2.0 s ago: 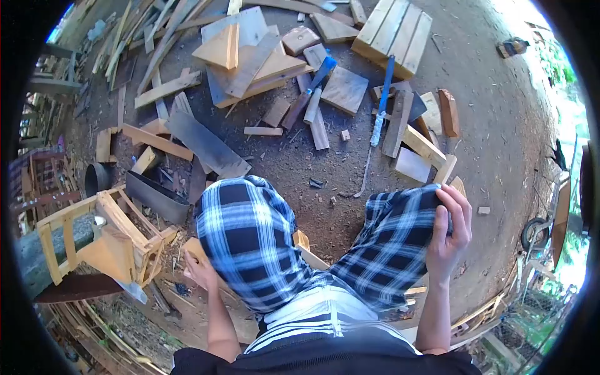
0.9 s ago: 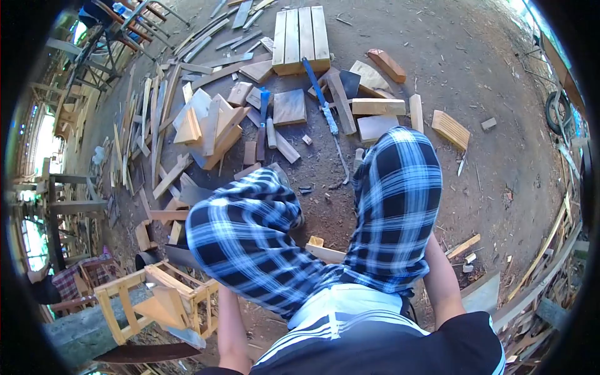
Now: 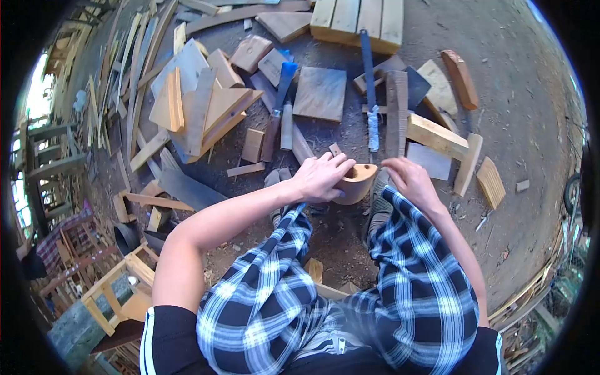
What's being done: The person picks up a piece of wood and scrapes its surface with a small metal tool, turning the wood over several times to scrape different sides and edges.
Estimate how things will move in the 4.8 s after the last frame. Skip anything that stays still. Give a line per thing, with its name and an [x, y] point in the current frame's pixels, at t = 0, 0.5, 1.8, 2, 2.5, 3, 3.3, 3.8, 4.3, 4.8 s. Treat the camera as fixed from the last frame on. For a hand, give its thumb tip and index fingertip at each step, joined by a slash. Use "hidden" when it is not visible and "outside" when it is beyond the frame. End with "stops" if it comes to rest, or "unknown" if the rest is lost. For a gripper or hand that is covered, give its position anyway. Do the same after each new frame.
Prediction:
curved wooden block with drilled holes: [354, 182] [338, 142] [312, 135] [323, 139] [333, 141] [346, 155] [333, 145] [298, 124] [300, 104] [294, 106]
flat metal scraper with dark wooden handle: [276, 115] [276, 115] [276, 115] [276, 115] [276, 115] [276, 115] [282, 116] [388, 128] [343, 144] [335, 141]
narrow chisel with pale handle: [287, 121] [287, 121] [327, 143] [370, 143] [396, 128] [410, 119] stops
left hand: [337, 194]/[353, 162] [328, 157]/[338, 130] [324, 182]/[341, 177] [342, 171]/[351, 158] [332, 132]/[315, 126] [349, 146]/[327, 132] [335, 153]/[329, 142] [298, 134]/[290, 120] [295, 89]/[292, 88] [271, 91]/[279, 92]
right hand: [390, 171]/[386, 164] [360, 142]/[363, 139] [351, 110]/[325, 134] [361, 115]/[346, 119] [395, 148]/[395, 120] [279, 126]/[274, 118] [268, 106]/[271, 108] [364, 108]/[354, 83] [337, 139]/[332, 115] [328, 135]/[320, 111]

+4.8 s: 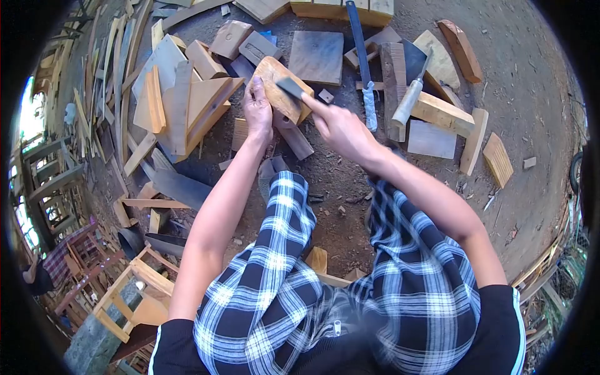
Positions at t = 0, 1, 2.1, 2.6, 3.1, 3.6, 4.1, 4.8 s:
curved wooden block with drilled holes: [281, 90] [294, 94] [289, 115] [299, 115] [304, 117] [302, 115] stops
flat metal scraper with dark wooden handle: [327, 124] [350, 132] [345, 143] [343, 147] [350, 153] [345, 146] [350, 138] [350, 136]
left hand: [253, 77]/[263, 77] [307, 123]/[268, 81] [276, 126]/[280, 107] [311, 136]/[265, 104] [314, 134]/[286, 93] unknown
right hand: [319, 118]/[308, 93] [333, 106]/[329, 92] [325, 129]/[321, 114] [331, 136]/[319, 114] [338, 147]/[325, 122] [332, 131]/[321, 111] [327, 117]/[318, 99] [330, 118]/[320, 102]

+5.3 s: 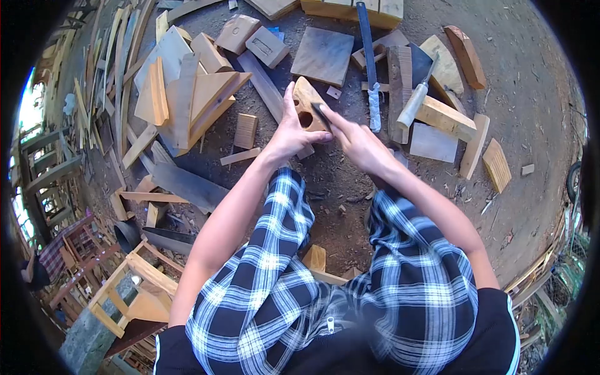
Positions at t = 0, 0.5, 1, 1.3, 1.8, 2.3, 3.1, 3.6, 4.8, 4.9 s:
flat metal scraper with dark wooden handle: [351, 145] [350, 140] [357, 150] [355, 141] [357, 142] [361, 159] [360, 142] [362, 158] [358, 142] [355, 130]
right hand: [336, 129]/[325, 107] [333, 123]/[322, 104] [342, 137]/[329, 114] [340, 121]/[330, 103] [338, 121]/[330, 102] [347, 142]/[336, 123] [340, 119]/[331, 103] [349, 143]/[338, 122] [336, 117]/[325, 99] [326, 100]/[317, 85]

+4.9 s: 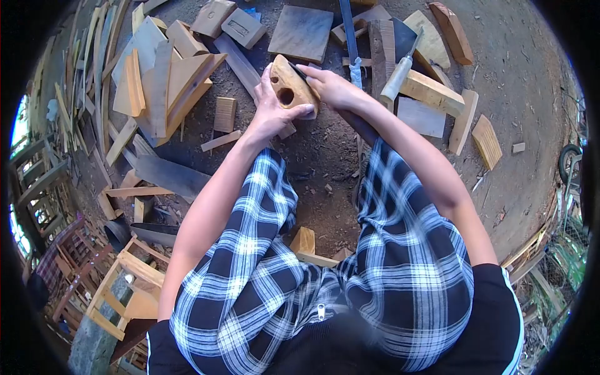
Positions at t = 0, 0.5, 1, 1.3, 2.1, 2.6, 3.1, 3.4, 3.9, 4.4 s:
curved wooden block with drilled holes: [292, 87] [288, 90] [292, 87] [286, 90] [262, 88] [258, 89] [295, 94] stops
flat metal scraper with dark wooden handle: [337, 106] [340, 117] [351, 125] [357, 121] [354, 125] [357, 124] [367, 128] stops
left hand: [313, 108]/[268, 65] [308, 112]/[260, 69] [310, 98]/[262, 72] [299, 108]/[265, 67] [245, 98]/[246, 87] [222, 112]/[253, 99] [279, 131]/[293, 112] [282, 133]/[301, 111] [265, 100]/[275, 85] [271, 105]/[267, 84]
right hand: [305, 77]/[296, 63] [314, 94]/[305, 78] [330, 102]/[320, 81] [337, 96]/[327, 75] [336, 102]/[326, 79] [341, 101]/[331, 80] [349, 96]/[342, 74] [348, 97]/[340, 76] [345, 99]/[337, 79] [344, 101]/[336, 80]

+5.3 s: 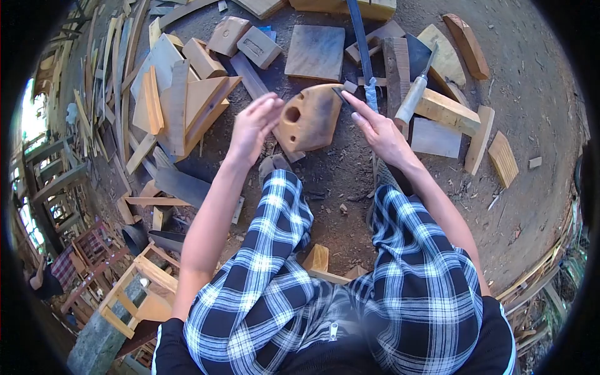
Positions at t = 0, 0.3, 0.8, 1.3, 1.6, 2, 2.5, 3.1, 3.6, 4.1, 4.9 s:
curved wooden block with drilled holes: [308, 118] [317, 122] [317, 122] [317, 122] [317, 122] [316, 117] [315, 115] [302, 110] stops
flat metal scraper with dark wooden handle: [373, 139] [366, 146] [368, 147] [370, 150] [367, 150] [359, 152] [357, 146] [354, 151] [347, 152] [353, 158] [351, 147]
left hand: [268, 98]/[276, 95] [246, 103]/[253, 98] [253, 109]/[265, 102] [265, 115]/[270, 105] [278, 115]/[275, 102] [319, 131]/[303, 102] [305, 125]/[284, 95] [290, 125]/[281, 89] [287, 123]/[278, 85] [291, 123]/[279, 86] [289, 119]/[283, 82]
right hand: [354, 115]/[347, 90] [348, 123]/[339, 99] [348, 125]/[340, 102] [349, 126]/[341, 103] [349, 130]/[340, 108] [340, 131]/[330, 107] [341, 133]/[329, 114] [337, 138]/[324, 118] [333, 140]/[318, 119] [338, 145]/[325, 124] [333, 126]/[322, 107]

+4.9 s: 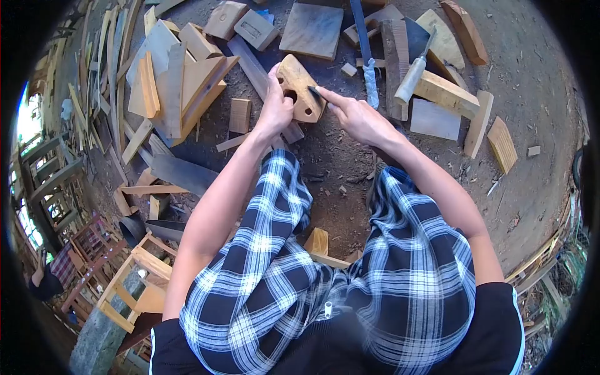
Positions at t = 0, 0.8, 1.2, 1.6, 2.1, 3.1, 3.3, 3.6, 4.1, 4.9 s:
curved wooden block with drilled holes: [300, 89] [296, 85] [302, 87] [304, 89] [307, 113] [303, 108] stops
flat metal scraper with dark wooden handle: [351, 126] [335, 117] [353, 96] [379, 82] [346, 148] [350, 161] [347, 177] [346, 167] [350, 182] [340, 174]
left hand: [287, 99]/[281, 63] [288, 99]/[277, 64] [284, 96]/[279, 63] [309, 82]/[282, 55] [298, 106]/[285, 93] [292, 95]/[286, 89] [290, 95]/[285, 89] [292, 94]/[286, 88] [290, 95]/[285, 89] [282, 98]/[285, 88]
right hand: [332, 104]/[321, 86] [319, 96]/[308, 78] [321, 81]/[307, 67] [334, 66]/[319, 53] [320, 113]/[316, 94] [328, 126]/[321, 107] [328, 142]/[323, 122] [327, 130]/[325, 111] [330, 147]/[324, 124] [320, 134]/[317, 114]

